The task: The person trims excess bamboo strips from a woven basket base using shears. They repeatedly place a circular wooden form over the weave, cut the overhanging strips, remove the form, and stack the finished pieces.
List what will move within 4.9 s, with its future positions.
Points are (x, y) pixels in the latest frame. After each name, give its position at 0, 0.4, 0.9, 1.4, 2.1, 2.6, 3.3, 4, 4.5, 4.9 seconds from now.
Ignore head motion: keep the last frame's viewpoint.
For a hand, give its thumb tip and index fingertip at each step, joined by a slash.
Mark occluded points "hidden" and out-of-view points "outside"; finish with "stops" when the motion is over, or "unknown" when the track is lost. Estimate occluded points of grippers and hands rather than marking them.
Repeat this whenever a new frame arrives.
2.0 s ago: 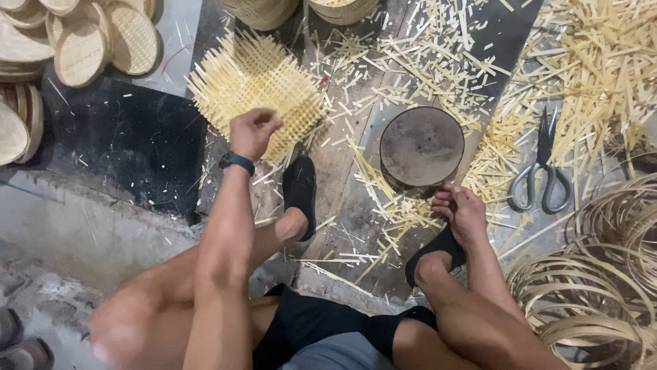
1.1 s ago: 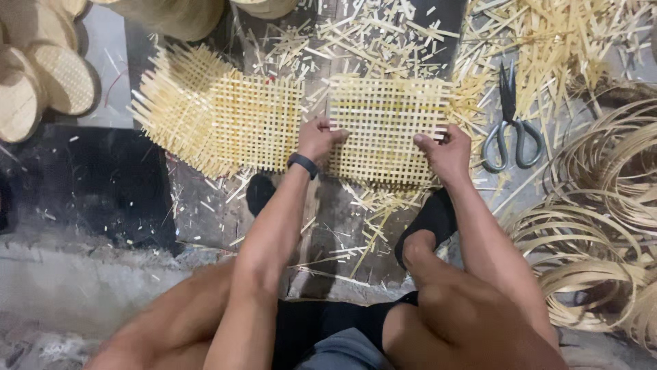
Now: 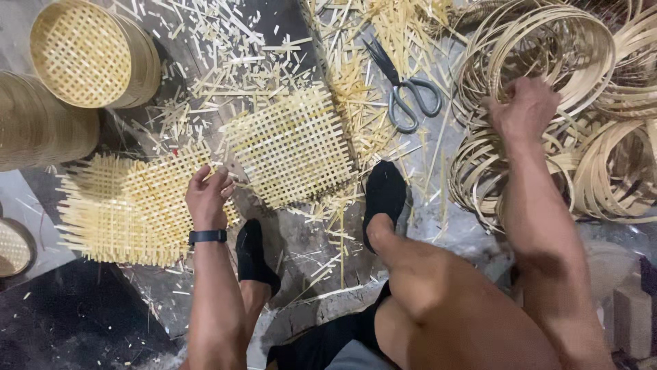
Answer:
bamboo hoop: hidden (580, 50) (573, 25) (378, 190) (312, 241) (281, 189) (270, 161) (286, 146) (290, 148) (295, 150)
left hand: (223, 172)/(210, 167) (219, 171)/(210, 166) (218, 169)/(209, 163) (333, 175)/(326, 155) (235, 178)/(274, 194) (205, 161)/(219, 180) (203, 164)/(217, 161) (247, 157)/(241, 153) (250, 158)/(244, 154) (255, 161)/(253, 163)
right hand: (485, 98)/(507, 90) (540, 75)/(545, 64) (547, 61)/(552, 60) (396, 139)/(401, 123) (248, 216)/(255, 189) (310, 128)/(318, 150) (311, 130)/(311, 125) (320, 128)/(321, 117) (323, 132)/(326, 124) (330, 134)/(335, 131)

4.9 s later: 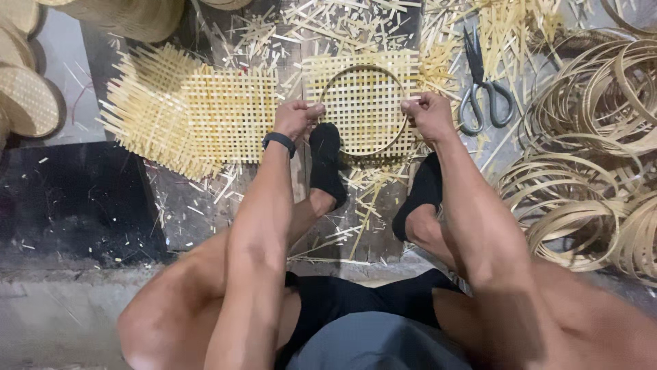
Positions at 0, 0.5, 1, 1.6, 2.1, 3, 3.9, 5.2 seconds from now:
left hand: (322, 107)/(318, 109) (320, 108)/(310, 106) (321, 108)/(316, 103) (322, 112)/(317, 109) (355, 64)/(354, 58) (355, 64)/(352, 67) (354, 65)/(352, 69) (337, 98)/(332, 91)
right hand: (403, 104)/(407, 104) (404, 101)/(421, 91) (404, 94)/(408, 91) (401, 101)/(405, 97) (367, 152)/(371, 151) (354, 156)/(355, 160) (375, 63)/(379, 78) (461, 42)/(470, 37)

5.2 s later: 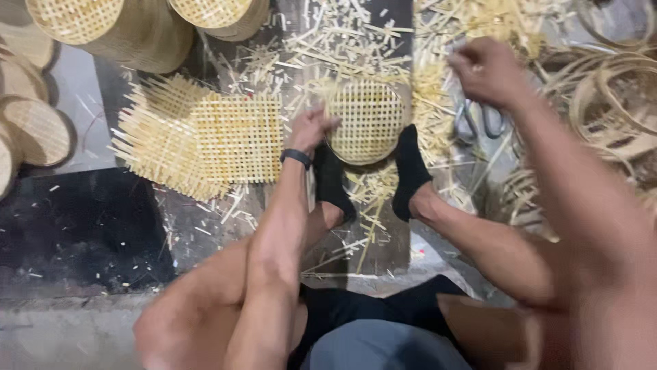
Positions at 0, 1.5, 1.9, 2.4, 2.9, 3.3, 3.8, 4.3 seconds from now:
bamboo hoop: (364, 122) (378, 129) (369, 127) (372, 129) stops
metal shears: (477, 111) (467, 98) (462, 114) (426, 124) (416, 117) stops
left hand: (338, 117)/(334, 111) (389, 141)/(357, 112) (388, 146)/(363, 105) (393, 143)/(367, 105) (391, 151)/(374, 107) stops
right hand: (454, 62)/(463, 57) (441, 110)/(450, 101) (461, 144)/(473, 132) (429, 140)/(452, 123) (429, 128)/(446, 114) (432, 130)/(447, 115) (432, 129)/(446, 117) (435, 129)/(446, 122)

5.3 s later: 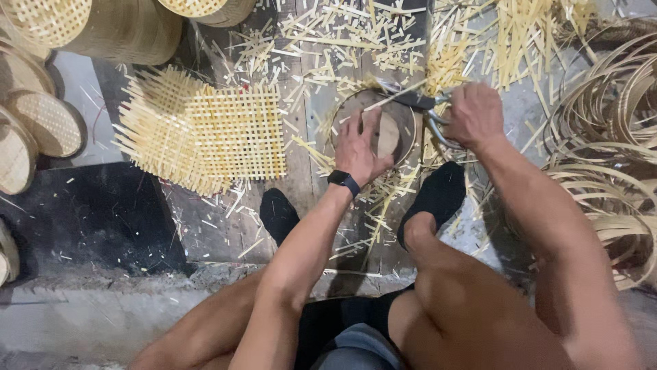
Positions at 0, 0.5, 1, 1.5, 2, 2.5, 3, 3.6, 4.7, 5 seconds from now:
round wooden form: (376, 128) (373, 133) (373, 135) (376, 135) (377, 136) (382, 139) (385, 141) (384, 142) (399, 132) (408, 131)
bamboo hoop: (376, 129) (373, 134) (373, 136) (376, 136) (377, 138) (382, 139) (384, 142) (384, 142) (394, 125) (400, 120)
metal shears: (427, 105) (434, 109) (433, 110) (434, 111) (444, 108) (496, 82) stops
left hand: (390, 159)/(376, 105) (386, 164)/(385, 113) (389, 168)/(380, 115) (387, 167)/(387, 115) (376, 174)/(397, 123) (365, 116)/(355, 103) (368, 107)/(366, 102) (348, 142)/(345, 139) (366, 159)/(358, 137) (384, 133)/(382, 116)
right hand: (442, 120)/(465, 109) (453, 122)/(471, 119) (454, 124)/(466, 112) (460, 120)/(472, 107) (461, 122)/(478, 111) (465, 121)/(474, 112) (416, 128)/(422, 129) (420, 145)/(422, 147) (411, 145)/(423, 128) (397, 156)/(419, 125)

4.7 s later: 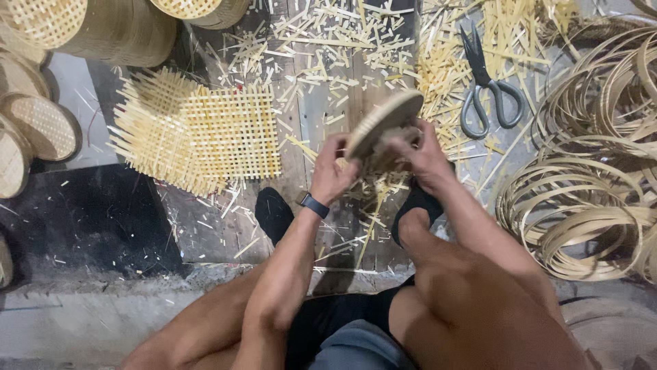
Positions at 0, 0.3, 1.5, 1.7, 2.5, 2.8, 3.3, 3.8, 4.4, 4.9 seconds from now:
round wooden form: (387, 129) (397, 128) (439, 141) (444, 136) (372, 109) (358, 118) hidden hidden hidden hidden
woven bamboo mat: (380, 120) (388, 119) (265, 9) outside outside stops
woven bamboo mat: (233, 133) (233, 133) (233, 133) (233, 133) (233, 133) (229, 129) (338, 121) (355, 121) stops
bamboo hoop: (383, 123) (388, 118) (265, 9) outside outside stops
left hand: (356, 157)/(347, 136) (372, 131)/(370, 114) (270, 65)/(277, 62) (205, 6)/outside (220, 103)/(189, 104) (238, 157)/(240, 158) (309, 134)/(302, 124) (318, 130)/(307, 118) (308, 127)/(279, 113) (407, 160)/(411, 143)
right hand: (400, 143)/(412, 125) (386, 154)/(408, 123) (461, 154)/(455, 130) (466, 153)/(460, 127) (396, 117)/(390, 111) (407, 120)/(392, 119) (404, 121)/(397, 122) (391, 137)/(396, 130) (656, 86)/outside (475, 153)/(471, 133)

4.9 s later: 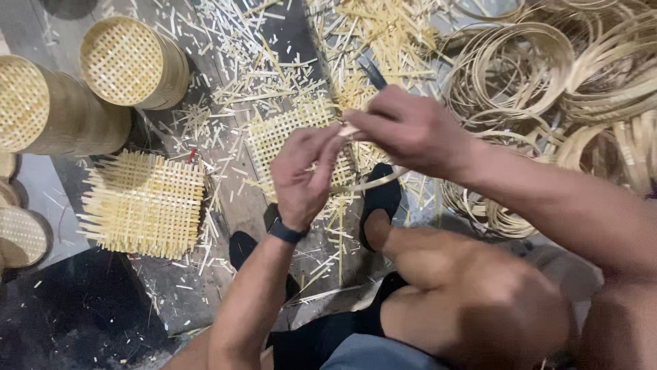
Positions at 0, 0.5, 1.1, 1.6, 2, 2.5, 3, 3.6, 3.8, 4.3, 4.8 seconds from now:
bamboo hoop: (359, 157) (320, 233) (265, 141) (282, 170) (291, 176) (288, 150) (300, 152) (302, 153) stops
left hand: (330, 148)/(328, 134) (225, 167)/(277, 177) (204, 159)/(216, 161) (227, 142)/(228, 161) (247, 147)/(251, 159) (240, 156)/(242, 153) (261, 161)/(257, 158) (267, 163)/(259, 160) (269, 164)/(266, 164) stops
right hand: (370, 129)/(362, 115) (258, 205)/(268, 197) (325, 103)/(313, 126) (308, 114)/(336, 138) (295, 126)/(320, 144) (324, 139)/(326, 132) (333, 137)/(334, 132) (335, 138)/(339, 132) stops

